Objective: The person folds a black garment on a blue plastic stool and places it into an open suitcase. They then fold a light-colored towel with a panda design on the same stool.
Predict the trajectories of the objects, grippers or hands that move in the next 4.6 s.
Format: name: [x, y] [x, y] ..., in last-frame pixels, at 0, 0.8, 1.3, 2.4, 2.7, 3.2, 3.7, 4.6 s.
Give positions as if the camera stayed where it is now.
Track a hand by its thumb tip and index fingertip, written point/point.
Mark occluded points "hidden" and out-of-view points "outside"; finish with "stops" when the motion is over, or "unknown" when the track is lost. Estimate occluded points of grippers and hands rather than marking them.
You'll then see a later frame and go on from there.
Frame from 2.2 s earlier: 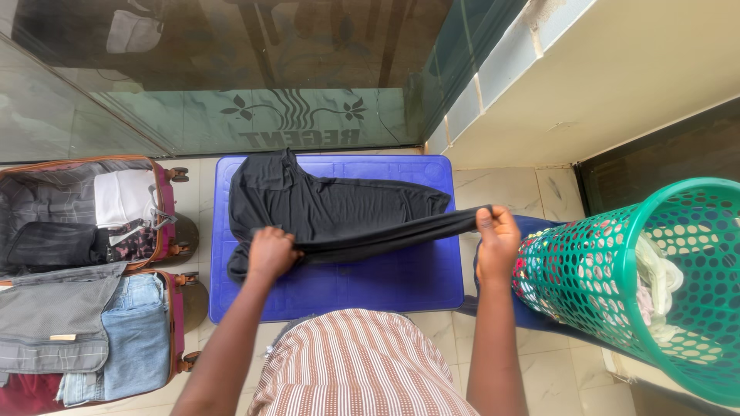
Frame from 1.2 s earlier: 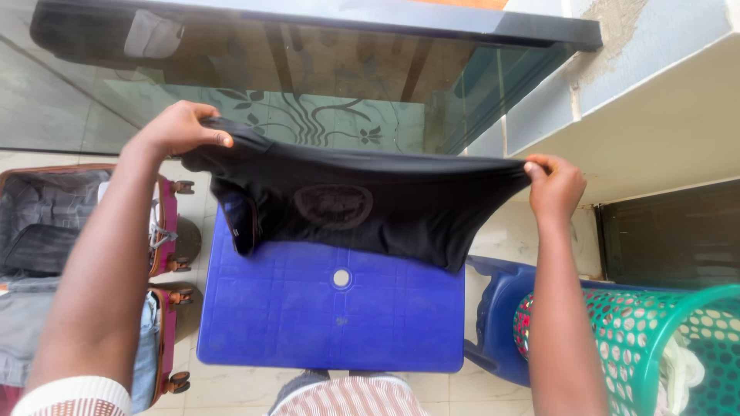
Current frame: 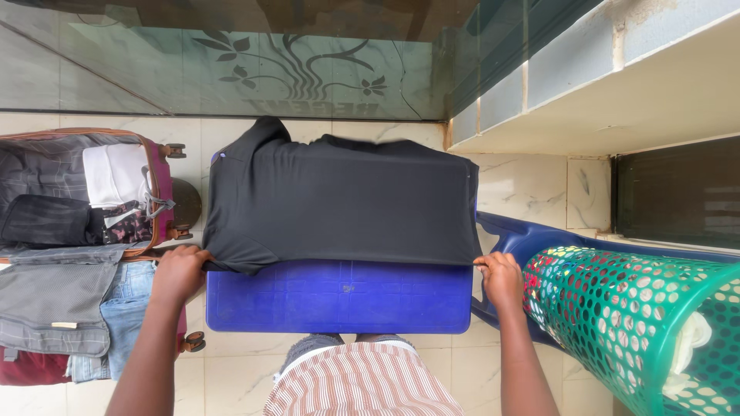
black T-shirt: [343, 202] [351, 229] [356, 228] [357, 196] [354, 194] [367, 203] [354, 243] [324, 249]
left hand: [202, 269]/[211, 259] [221, 316]/[228, 307] [227, 328]/[233, 320] [222, 205]/[198, 197] [225, 256]/[204, 270] [223, 263]/[221, 263] [200, 298]/[194, 287] [197, 223]/[200, 221]
right hand: [479, 266]/[476, 261] [481, 317]/[478, 309] [484, 332]/[482, 325] [489, 247]/[504, 245] [474, 271]/[481, 272] [497, 284]/[501, 281] [461, 297]/[477, 284] [235, 253]/[242, 249]

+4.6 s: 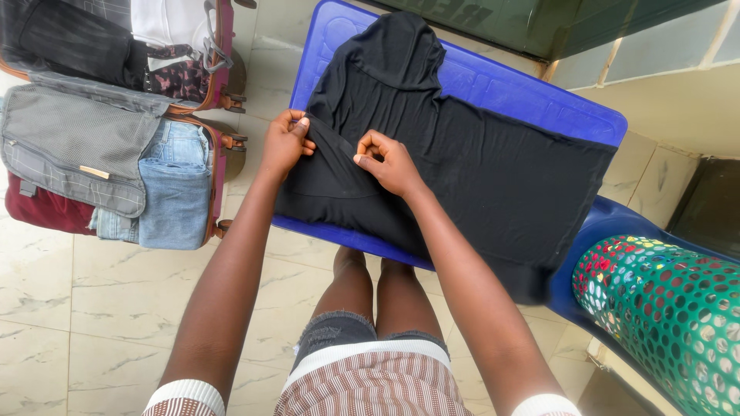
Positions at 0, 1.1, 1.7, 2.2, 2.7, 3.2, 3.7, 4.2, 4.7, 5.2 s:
black T-shirt: [445, 179] [435, 181] [414, 179] [424, 168] [440, 163] [431, 171] [484, 54] [456, 144] [433, 158] [426, 168]
left hand: [306, 119]/[308, 118] [369, 195]/[367, 177] [343, 196]/[333, 176] [355, 182]/[346, 180] [335, 203]/[330, 168] [292, 103]/[290, 103] outside [282, 167]/[297, 158] [266, 227]/[288, 214] [261, 241]/[275, 233]
right hand: [356, 160]/[363, 158] [421, 247]/[432, 242] [478, 275]/[477, 270] [418, 253]/[438, 243] [521, 254]/[523, 234] [587, 183]/[581, 167] [675, 124]/[676, 111] [590, 250]/[594, 237] [550, 281]/[555, 270] [533, 311]/[537, 298]

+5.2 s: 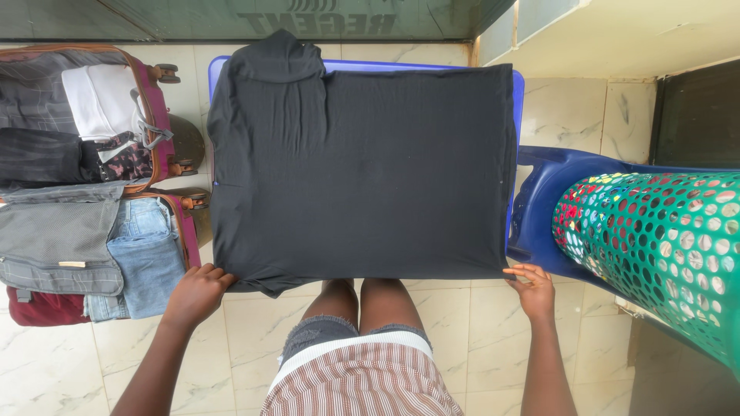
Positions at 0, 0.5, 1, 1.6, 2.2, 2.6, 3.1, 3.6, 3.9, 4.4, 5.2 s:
black T-shirt: [362, 173] [357, 160] [348, 161] [354, 177] [354, 199] [345, 197] [346, 191] [347, 189] [350, 185] [356, 188] [360, 200]
left hand: [220, 284]/[234, 274] [212, 187]/[215, 189] [215, 231]/[198, 245] [205, 250]/[200, 254] [222, 214]/[203, 205] [204, 209]/[202, 203] [210, 249]/[210, 229] [214, 244]/[217, 239] [225, 264]/[231, 252] [266, 257]/[248, 228] [293, 149]/[272, 131]
right hand: [508, 281]/[508, 267] [507, 204]/[506, 208] [476, 233]/[493, 236] [487, 254]/[495, 252] [323, 218]/[327, 206] [271, 211]/[277, 206] [278, 253]/[266, 250] [281, 249]/[271, 249] [292, 252]/[286, 245] [459, 219]/[496, 198] [451, 134]/[461, 124]

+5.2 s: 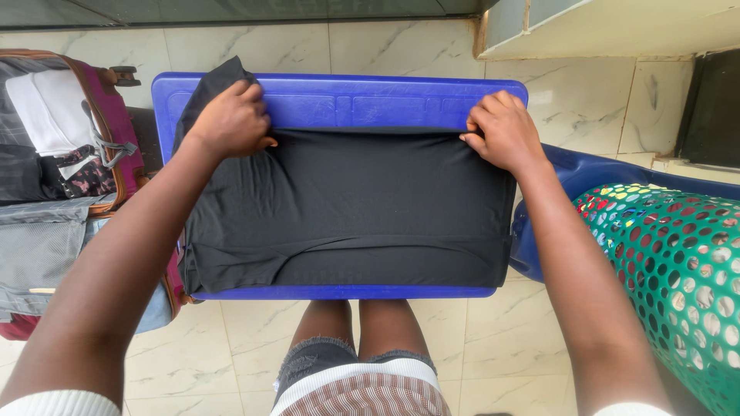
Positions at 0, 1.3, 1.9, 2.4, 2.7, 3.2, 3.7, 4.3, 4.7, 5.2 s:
black T-shirt: [353, 206] [355, 242] [356, 231] [358, 243] [357, 239] [341, 229] [345, 236] [362, 250] [355, 255] [355, 260]
left hand: [276, 146]/[252, 125] [277, 254]/[253, 234] [306, 189]/[294, 188] [340, 197]/[330, 191] [335, 198]/[332, 190] [381, 186]/[378, 169] [263, 210]/[244, 187] [246, 260]/[236, 237] [240, 251]/[229, 228] [245, 239]/[239, 232]
right hand: [463, 137]/[477, 127] [518, 247]/[503, 236] [525, 183]/[530, 190] [431, 193]/[436, 195] [433, 188]/[441, 185] [439, 173]/[454, 162] [470, 178]/[506, 161] [257, 257]/[257, 238] [266, 241]/[270, 239] [260, 254]/[267, 238]

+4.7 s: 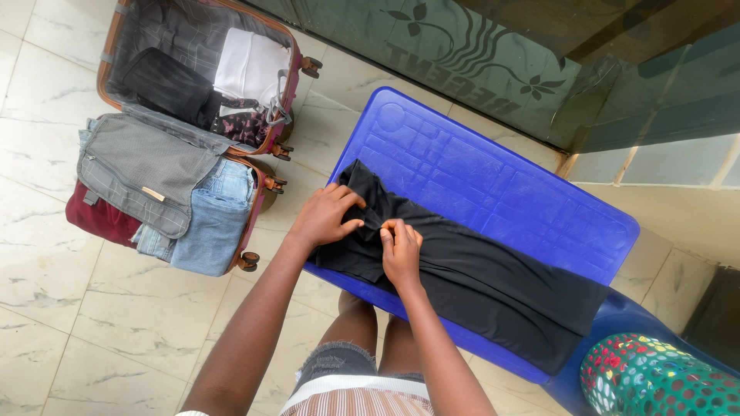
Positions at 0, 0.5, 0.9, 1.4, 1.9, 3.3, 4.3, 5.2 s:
black T-shirt: [453, 268] [453, 272] [455, 272] [450, 260] [460, 267] [462, 265] [456, 247] [469, 254]
left hand: [360, 229]/[360, 206] [367, 221]/[365, 212] [347, 250]/[346, 242] [338, 232]/[341, 224] [363, 197]/[372, 187] [389, 193]/[381, 165] [575, 267]/[593, 266] [541, 255]/[543, 254]
right hand: [382, 229]/[384, 228] [376, 238]/[387, 227] [380, 254]/[396, 249] [389, 252]/[394, 241] [408, 227]/[414, 225] [413, 217]/[429, 206] [540, 305]/[561, 306] [518, 309]/[536, 302]

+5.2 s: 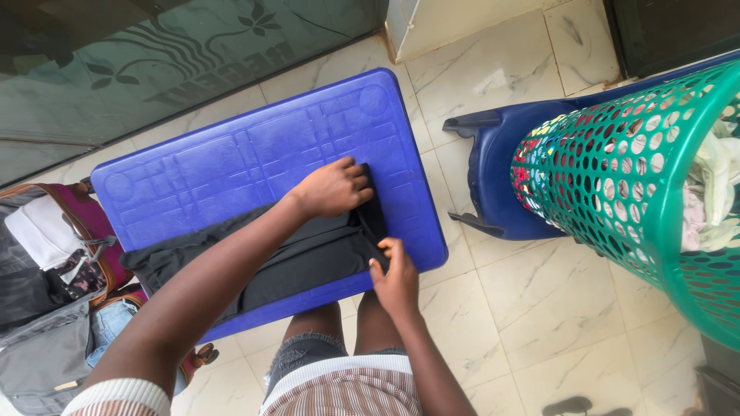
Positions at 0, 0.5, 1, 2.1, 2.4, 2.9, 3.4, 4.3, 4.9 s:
black T-shirt: [266, 254] [247, 252] [246, 247] [270, 242] [265, 244] [289, 236] [292, 232] [220, 279] [181, 273]
left hand: [353, 197]/[358, 193] [335, 218]/[346, 186] [339, 190]/[356, 160] [286, 193]/[297, 186] [334, 218]/[335, 195] [408, 252]/[384, 238] [392, 240]/[384, 233] [217, 304]/[216, 306] [181, 291]/[157, 284]
right hand: [372, 260]/[383, 242] [304, 257]/[331, 225] [347, 253]/[374, 232] [314, 266]/[324, 254] [330, 249]/[341, 218] [341, 189]/[343, 154] [351, 180]/[362, 164] [174, 251]/[172, 236] [145, 241]/[142, 222]

